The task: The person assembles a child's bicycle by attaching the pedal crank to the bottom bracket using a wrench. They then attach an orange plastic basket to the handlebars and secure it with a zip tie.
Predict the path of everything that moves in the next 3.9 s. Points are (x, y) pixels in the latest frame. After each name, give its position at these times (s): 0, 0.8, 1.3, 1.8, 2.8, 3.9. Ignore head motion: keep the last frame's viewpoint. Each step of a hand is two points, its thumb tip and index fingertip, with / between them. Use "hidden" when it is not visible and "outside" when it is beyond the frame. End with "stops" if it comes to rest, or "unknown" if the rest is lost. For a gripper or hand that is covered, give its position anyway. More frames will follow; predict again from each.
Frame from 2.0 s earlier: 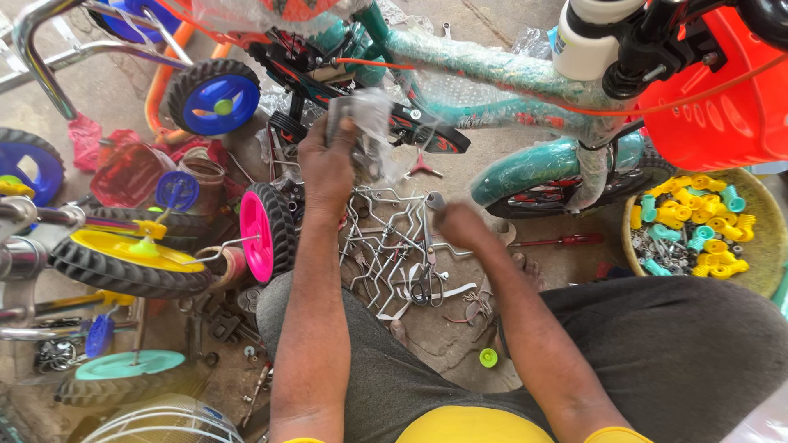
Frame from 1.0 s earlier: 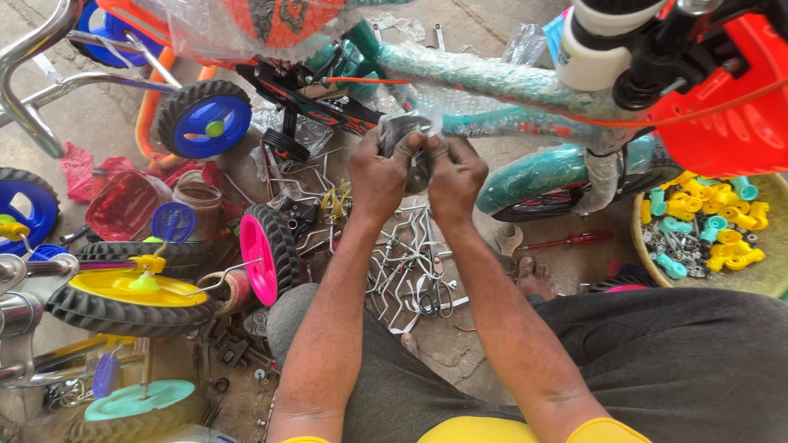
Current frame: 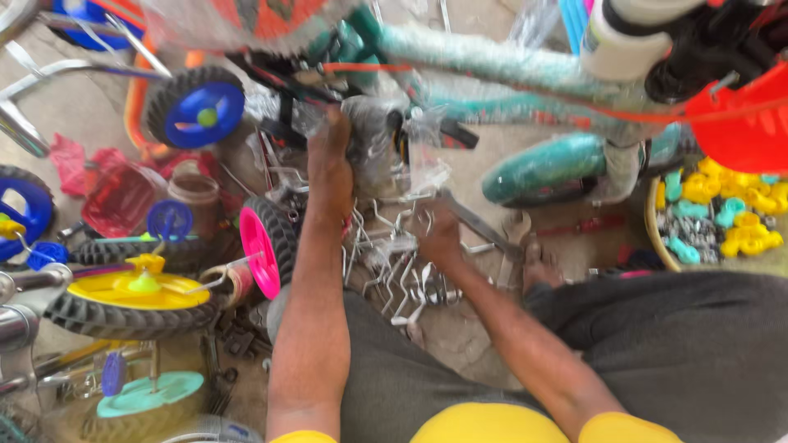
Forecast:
black pedal with orange reflector: (367, 138) (398, 152) (421, 166) (402, 142) (393, 152) (408, 169)
black pedal with orange reflector: (389, 145) (428, 150) (439, 157) (430, 147) (421, 162) (456, 197)
clear plastic pedal bag: (382, 145) (403, 148) (420, 166) (410, 141) (401, 135) (411, 211)
small torn scrap of clear plastic: (427, 172) (367, 247) stops
left hand: (337, 113)/(349, 146) (383, 123)/(386, 118) (376, 118)/(374, 123) (391, 128)/(382, 113) (387, 120)/(397, 131) (436, 180)/(425, 147)
right hand: (416, 226)/(421, 212) (396, 160)/(404, 139) (435, 153)/(439, 137) (446, 144)/(438, 147) (409, 177)/(433, 136) (498, 178)/(446, 171)

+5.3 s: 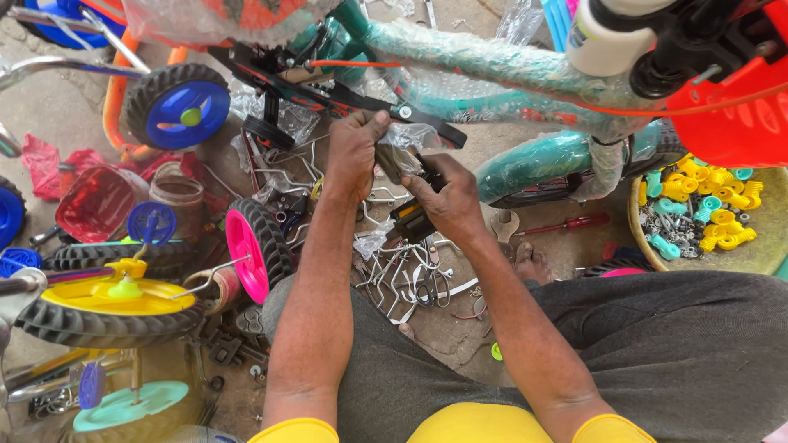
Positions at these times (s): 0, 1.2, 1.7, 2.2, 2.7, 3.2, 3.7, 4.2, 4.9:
black pedal with orange reflector: (404, 162) (420, 192) (415, 172) (374, 135) (367, 121) (381, 132) hidden hidden (374, 138)
black pedal with orange reflector: (414, 219) (439, 201) stops
clear plastic pedal bag: (409, 138) (384, 196) stops
left hand: (386, 109)/(390, 117) (383, 135)/(370, 137) (417, 150)/(417, 135) (369, 132)/(358, 121) (361, 109)/(348, 96) (380, 125)/(366, 117) (403, 111)/(395, 82) (403, 117)/(400, 90) (405, 107)/(407, 86)
right hand: (402, 178)/(415, 159) (413, 211)/(424, 196) (425, 168)/(441, 144) (386, 129)/(388, 134) (382, 122)/(379, 125) (399, 135)/(398, 133) (396, 131)/(411, 136) (399, 140)/(411, 144) (385, 124)/(387, 115)

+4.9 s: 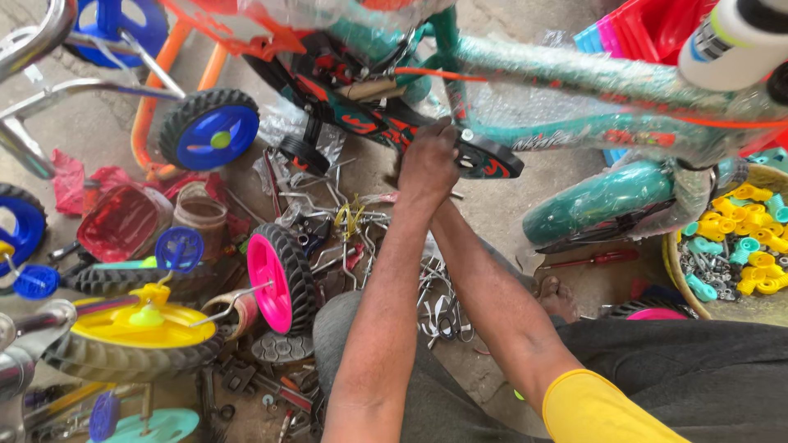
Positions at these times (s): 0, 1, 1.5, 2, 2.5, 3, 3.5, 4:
black pedal with orange reflector: (401, 172) (420, 196) (411, 196) (415, 188) (420, 191) (416, 201) (412, 204) (413, 215)
left hand: (453, 152)/(457, 132) (421, 164)/(416, 163) (423, 158)/(424, 157) (422, 155)/(421, 159) (425, 156)/(418, 165) (431, 159)/(417, 157) stops
right hand: (413, 159)/(415, 150) (440, 154)/(414, 151) (414, 197)/(404, 194) (419, 192)/(407, 191) (424, 190)/(411, 189) (422, 189)/(406, 189) stops

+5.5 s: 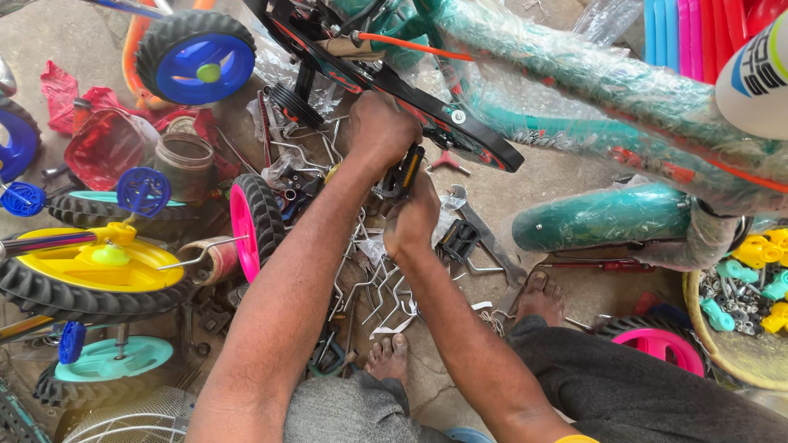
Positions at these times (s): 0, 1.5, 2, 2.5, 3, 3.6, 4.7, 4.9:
left hand: (412, 128)/(405, 124) (415, 130)/(405, 135) (418, 132)/(406, 123) (423, 141)/(410, 128) (418, 125)/(404, 136) (416, 140)/(403, 134) (408, 131)/(400, 140) (414, 137)/(397, 145)
right hand: (420, 170)/(402, 166) (400, 176)/(392, 159) (402, 176)/(394, 158) (399, 174)/(392, 156) (400, 176)/(394, 160) (396, 178)/(390, 163) (395, 186)/(393, 160) (394, 186)/(392, 160)

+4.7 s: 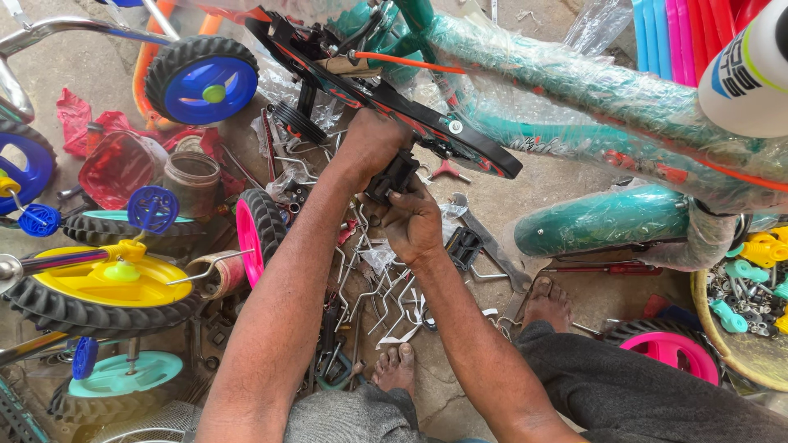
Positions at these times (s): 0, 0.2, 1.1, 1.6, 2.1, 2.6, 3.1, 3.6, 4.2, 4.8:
right hand: (393, 192)/(391, 166) (392, 193)/(390, 167) (397, 188)/(393, 167) (398, 186)/(394, 163) (399, 187)/(396, 161) (401, 187)/(398, 161) (400, 186)/(394, 166) (401, 185)/(398, 165) (402, 186)/(398, 164) (410, 186)/(410, 163)

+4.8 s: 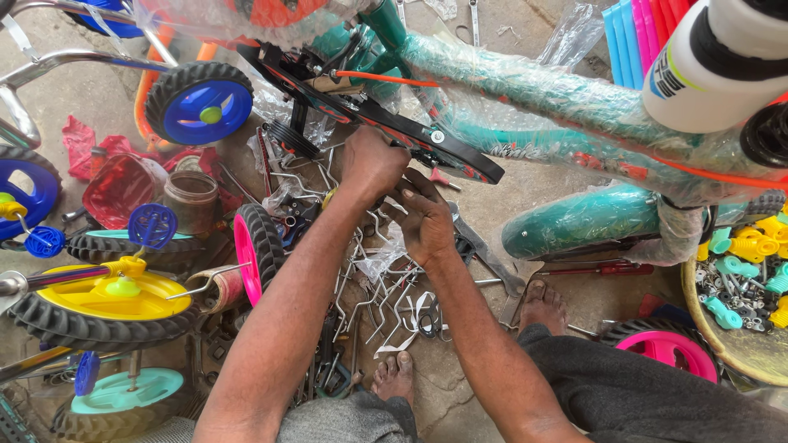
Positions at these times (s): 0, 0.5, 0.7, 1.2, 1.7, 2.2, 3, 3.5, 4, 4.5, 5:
black pedal with orange reflector: (394, 191) hidden hidden hidden (371, 178) (365, 184) (387, 180) (390, 192) (397, 192) (405, 206) (405, 206)
long flat steel wrench: (484, 251) (476, 252) (478, 254) (439, 227) (451, 202) (429, 174) (443, 207) (441, 203) (433, 264) (518, 248) (546, 262)
teal child's bicycle: (529, 111) (529, 111) (529, 111) (529, 111) (529, 111) (529, 111) (529, 111) (529, 111) (529, 111) (485, 77) (501, 72)
left hand: (399, 150)/(391, 153) (398, 149)/(390, 144) (396, 147)/(382, 143) (392, 143)/(385, 140) (375, 177)/(376, 156) (375, 173)/(368, 159) (396, 185)/(390, 174) (401, 187)/(383, 191) (395, 208)/(387, 194) (546, 122)/(524, 84) (554, 103)/(518, 78)
right hand: (406, 194)/(405, 171) (475, 253)/(475, 242) (480, 274)/(480, 265) (437, 244)/(442, 233) (465, 220)/(452, 192) (404, 185)/(410, 177) (426, 209)/(427, 199) (434, 209)/(439, 204) (440, 281)/(444, 267) (515, 289)/(536, 247) (534, 306)/(556, 269)

